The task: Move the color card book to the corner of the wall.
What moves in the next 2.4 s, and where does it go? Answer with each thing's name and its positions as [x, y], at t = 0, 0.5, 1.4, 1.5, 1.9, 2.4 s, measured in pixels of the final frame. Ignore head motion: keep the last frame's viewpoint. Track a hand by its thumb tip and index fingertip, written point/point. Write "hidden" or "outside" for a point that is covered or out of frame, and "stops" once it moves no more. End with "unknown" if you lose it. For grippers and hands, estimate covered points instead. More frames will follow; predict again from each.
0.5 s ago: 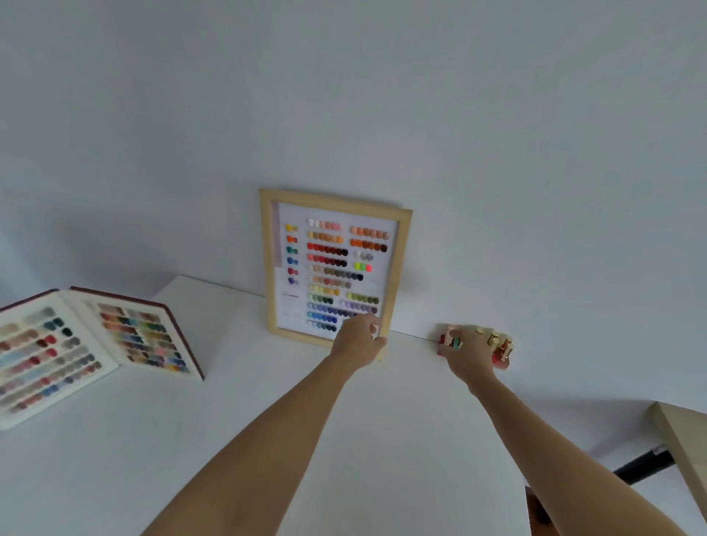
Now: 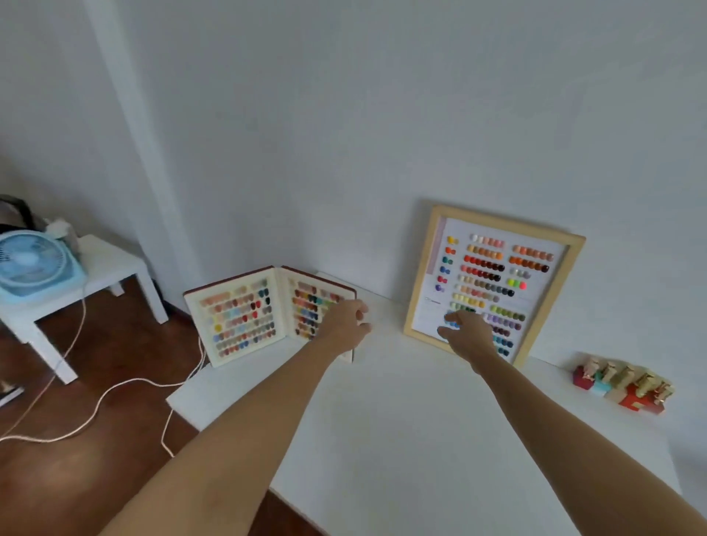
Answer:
open color card book with dark red cover: [281, 309] [281, 309] [306, 283] [314, 275] [332, 259] [337, 258]
left hand: [368, 324]/[366, 314] [247, 299]/[246, 287] [267, 255]/[260, 258] [278, 246]/[272, 249] [301, 232]/[296, 235] [308, 231]/[302, 234]
right hand: [440, 329]/[446, 319] [345, 297]/[353, 284] [353, 262]/[353, 266] [360, 255]/[360, 259] [372, 241]/[373, 246] [376, 242]/[379, 245]

